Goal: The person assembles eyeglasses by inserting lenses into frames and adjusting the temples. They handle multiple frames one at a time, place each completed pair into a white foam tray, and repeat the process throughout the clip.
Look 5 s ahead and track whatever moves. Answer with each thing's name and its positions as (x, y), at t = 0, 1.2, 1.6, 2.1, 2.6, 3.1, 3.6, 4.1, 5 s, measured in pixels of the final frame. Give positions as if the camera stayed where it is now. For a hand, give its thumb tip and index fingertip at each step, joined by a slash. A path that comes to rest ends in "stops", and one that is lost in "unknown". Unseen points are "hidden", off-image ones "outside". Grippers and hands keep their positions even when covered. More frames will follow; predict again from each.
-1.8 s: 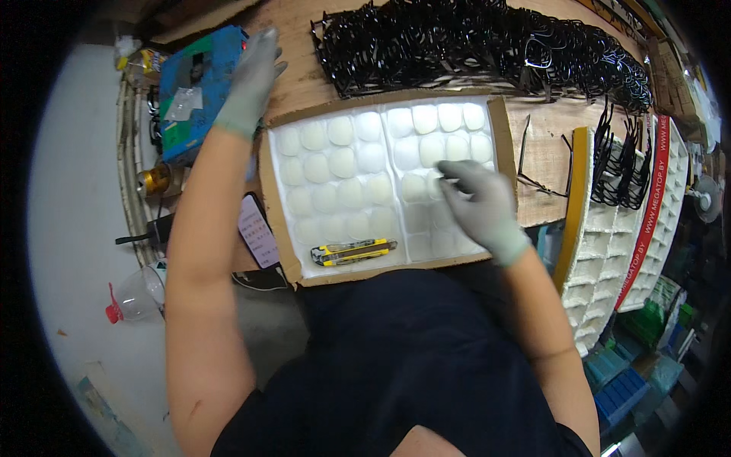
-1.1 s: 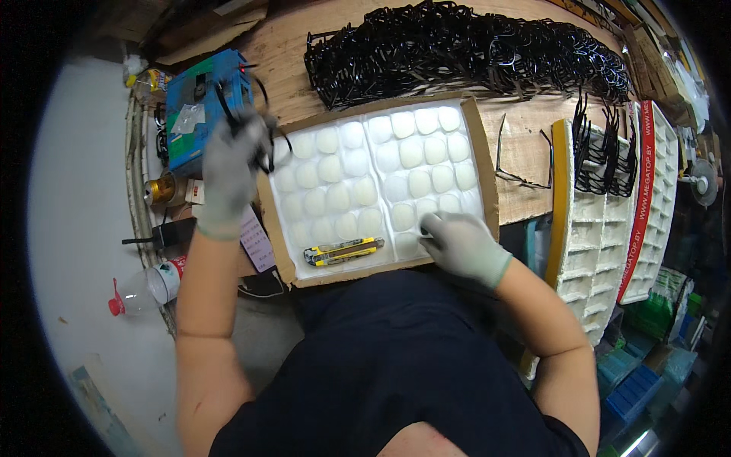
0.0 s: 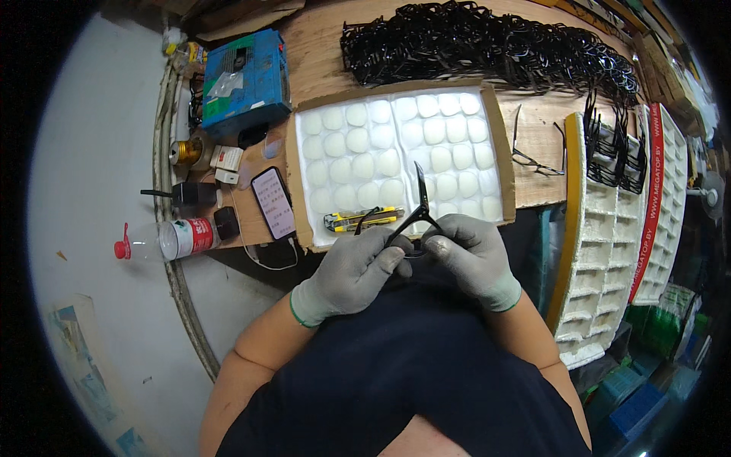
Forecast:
black eyeglasses: (409, 232) (337, 252) (339, 242) (348, 232) (357, 230) (428, 238) (397, 248) (405, 249) (511, 214)
clear lens: (416, 246) (413, 204) hidden hidden hidden hidden hidden hidden hidden
clear lens: hidden hidden hidden hidden hidden (432, 252) (415, 255) (422, 255) (500, 241)
left hand: (401, 254)/(405, 248) (335, 268)/(339, 261) (331, 258)/(339, 247) (342, 250)/(346, 238) (350, 247)/(357, 239) (408, 256)/(416, 247) (399, 270)/(399, 252) (408, 269)/(405, 252) (397, 175)/(381, 163)
right hand: (429, 242)/(427, 248) (408, 207)/(408, 199) (424, 197)/(424, 185) (433, 193)/(435, 179) (493, 183)/(495, 178) (438, 256)/(439, 261) (419, 270)/(417, 265) (426, 269)/(436, 258) (503, 248)/(507, 203)

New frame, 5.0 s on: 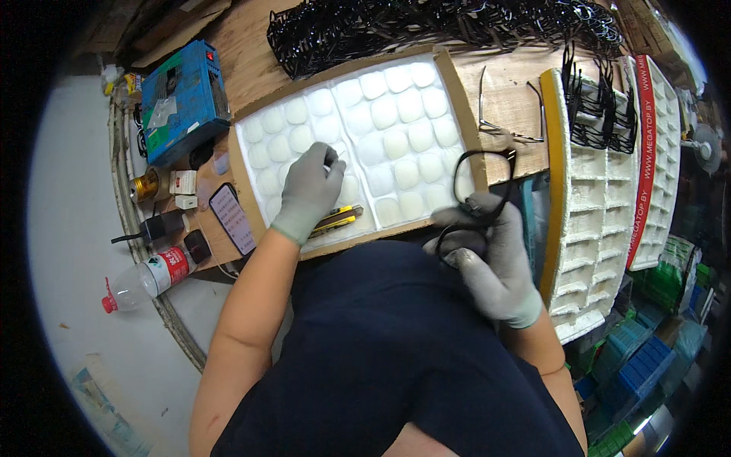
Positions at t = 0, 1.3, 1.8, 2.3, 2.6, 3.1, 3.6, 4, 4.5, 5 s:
black eyeglasses: (474, 211) (441, 229) (412, 221) (375, 239) (368, 263) (370, 253) (327, 272) (362, 268) (367, 260) (362, 249)
clear lens: hidden hidden hidden (350, 265) (375, 274) (379, 264) (340, 283) (371, 280) (374, 272) (368, 257)
left hand: (350, 168)/(331, 158) (304, 176)/(298, 168) (209, 176)/(204, 175) (328, 273)/(347, 235) (353, 283)/(369, 266) (358, 266)/(358, 261) (325, 293)/(333, 273) (347, 290)/(362, 276) (354, 278)/(355, 268) (360, 277)/(354, 258)
right hand: (468, 254)/(468, 198) (438, 248)/(432, 238) (408, 241)/(405, 230) (386, 263)/(380, 258) (393, 277)/(375, 279) (395, 271)/(382, 270) (359, 287)/(340, 287) (390, 284)/(374, 285) (387, 275)/(378, 278) (376, 268)/(375, 266)

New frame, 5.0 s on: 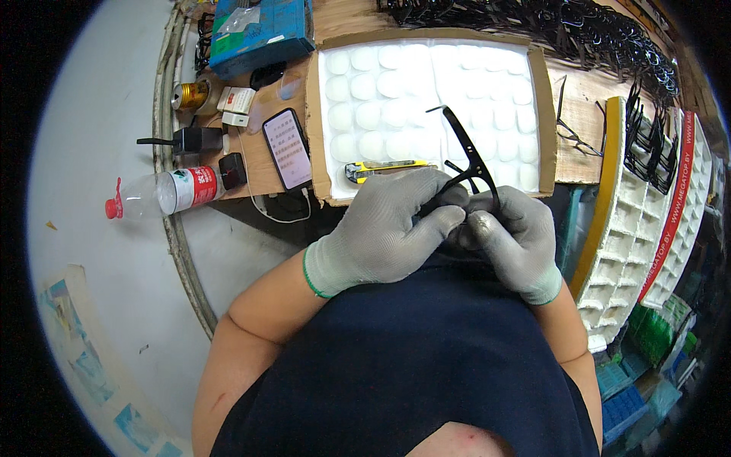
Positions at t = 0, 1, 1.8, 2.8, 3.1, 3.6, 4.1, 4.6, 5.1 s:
black eyeglasses: (469, 191) (573, 141) stops
black eyeglasses: hidden hidden (316, 34) (418, 153) (463, 174) (467, 191) (458, 195) (470, 214) (452, 190)
clear lens: hidden hidden hidden (471, 210) (468, 188) (466, 212) (456, 215) (486, 222) (462, 197)
left hand: (459, 221)/(451, 203) (447, 147)/(445, 131) (355, 57)/(325, 50) (411, 182)/(416, 172) (450, 190)/(448, 186) (445, 212)/(441, 210) (439, 215)/(439, 219) (456, 240)/(446, 234) (443, 217)/(430, 209)
right hand: (475, 216)/(467, 217) (574, 149)/(571, 136) (430, 182)/(430, 167) (485, 213)/(483, 192) (481, 197)/(483, 169) (478, 205)/(471, 212) (467, 214)/(468, 223) (475, 244)/(475, 243) (459, 216)/(458, 204)

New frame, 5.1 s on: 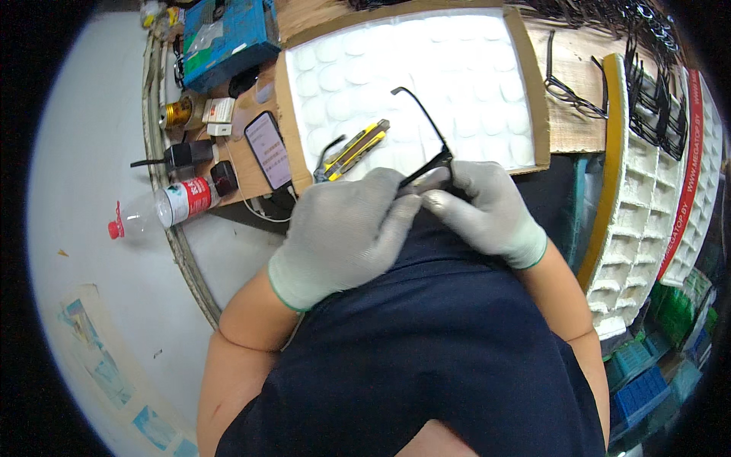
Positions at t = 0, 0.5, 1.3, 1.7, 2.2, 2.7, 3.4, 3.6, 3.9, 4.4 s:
black eyeglasses: (576, 95) (576, 95) (576, 95) (576, 95) (576, 95) (576, 95) (576, 95) (567, 94) (610, 135) (638, 150)
black eyeglasses: (573, 103) (573, 103) (573, 103) (573, 103) (573, 103) (573, 103) (573, 103) (564, 100) (608, 143) (635, 159)
black eyeglasses: (417, 174) (480, 144) (434, 174) (439, 160) (439, 170) (439, 168) (544, 126) (560, 108) (602, 151) (631, 169)
clear lens: (429, 179) (507, 182) hidden hidden hidden hidden hidden hidden hidden hidden
clear lens: hidden hidden (429, 191) (440, 181) (439, 186) (440, 178) hidden hidden hidden hidden
left hand: (407, 204)/(393, 196) (410, 164)/(397, 145) (416, 189)/(420, 165) (426, 178)/(424, 175) (427, 188)/(424, 182) (431, 197)/(423, 185) (435, 178)/(436, 146) (426, 185)/(423, 158) (427, 173)/(421, 152) (466, 178)/(454, 151)
right hand: (427, 201)/(431, 187) (512, 197)/(509, 176) (451, 203)/(434, 204) (463, 188)/(444, 190) (458, 190)/(442, 193) (453, 201)/(443, 192) (552, 134)/(543, 108) (564, 108)/(562, 88) (608, 140)/(607, 123) (630, 170)/(629, 151)

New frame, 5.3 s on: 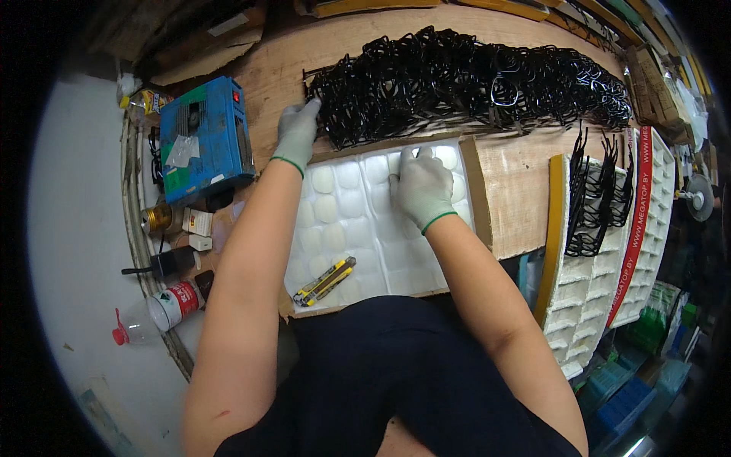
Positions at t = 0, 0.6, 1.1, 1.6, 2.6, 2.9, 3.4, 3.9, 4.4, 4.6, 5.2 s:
black eyeglasses: (312, 97) (391, 278) (398, 322) (391, 323) (387, 320) (393, 329) (400, 328) (419, 318) (403, 298) (426, 293) (413, 334)
clear lens: hidden (404, 282) (399, 319) (391, 318) (388, 314) (396, 322) (417, 316) (414, 318) (412, 319) (429, 313) hidden
clear lens: hidden hidden hidden hidden hidden hidden hidden hidden hidden (373, 274) (408, 332)
left hand: (320, 96)/(311, 104) (389, 302)/(394, 282) (382, 332)/(384, 320) (373, 334)/(380, 327) (372, 334)/(375, 322) (378, 330)/(381, 332) (392, 333)/(388, 329) (408, 331)/(391, 320) (334, 176)/(318, 171) (382, 276)/(375, 264) (398, 331)/(400, 316)
right hand: (398, 176)/(412, 160) (415, 291)/(415, 275) (412, 317)/(409, 318) (404, 320)/(399, 318) (399, 307)/(395, 312) (411, 321)/(407, 332) (409, 328)/(405, 329) (422, 314)/(436, 282) (412, 325)/(410, 278) (426, 310)/(428, 275) (421, 336)/(400, 331)

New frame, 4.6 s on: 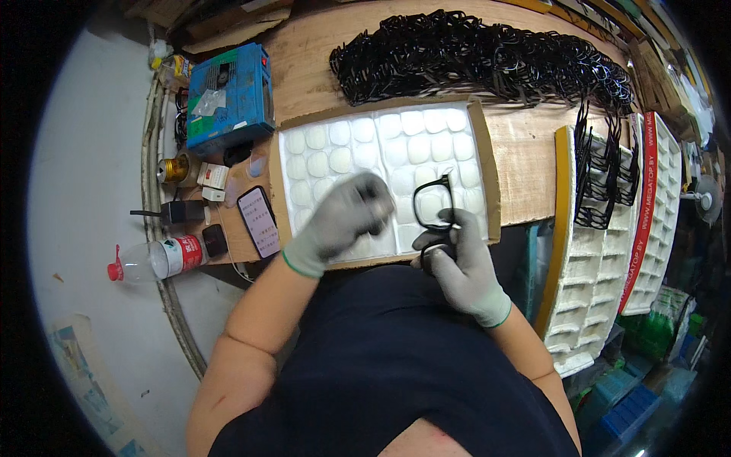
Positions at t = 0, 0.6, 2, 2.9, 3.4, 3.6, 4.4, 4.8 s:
black eyeglasses: (435, 225) (421, 260) (406, 247) (524, 169) stops
black eyeglasses: hidden hidden hidden (344, 76) (305, 115) (348, 176) (417, 227) (420, 243)
clear lens: (383, 208) (416, 268) (403, 251) hidden hidden hidden hidden hidden
clear lens: hidden hidden hidden hidden hidden (450, 160) (419, 242) (420, 255)
left hand: (391, 206)/(385, 201) (406, 262)/(408, 252) (393, 262)/(394, 253) (358, 79)/(341, 80) (315, 117)/(307, 114) (345, 180)/(351, 172) (402, 249)/(404, 252) (404, 264)/(406, 269)
right hand: (435, 252)/(437, 217) (430, 273)/(407, 271) (424, 271)/(416, 268) (516, 172)/(517, 169) (462, 132)/(465, 122) (448, 160)/(454, 150) (436, 236)/(428, 243) (439, 255)/(430, 259)

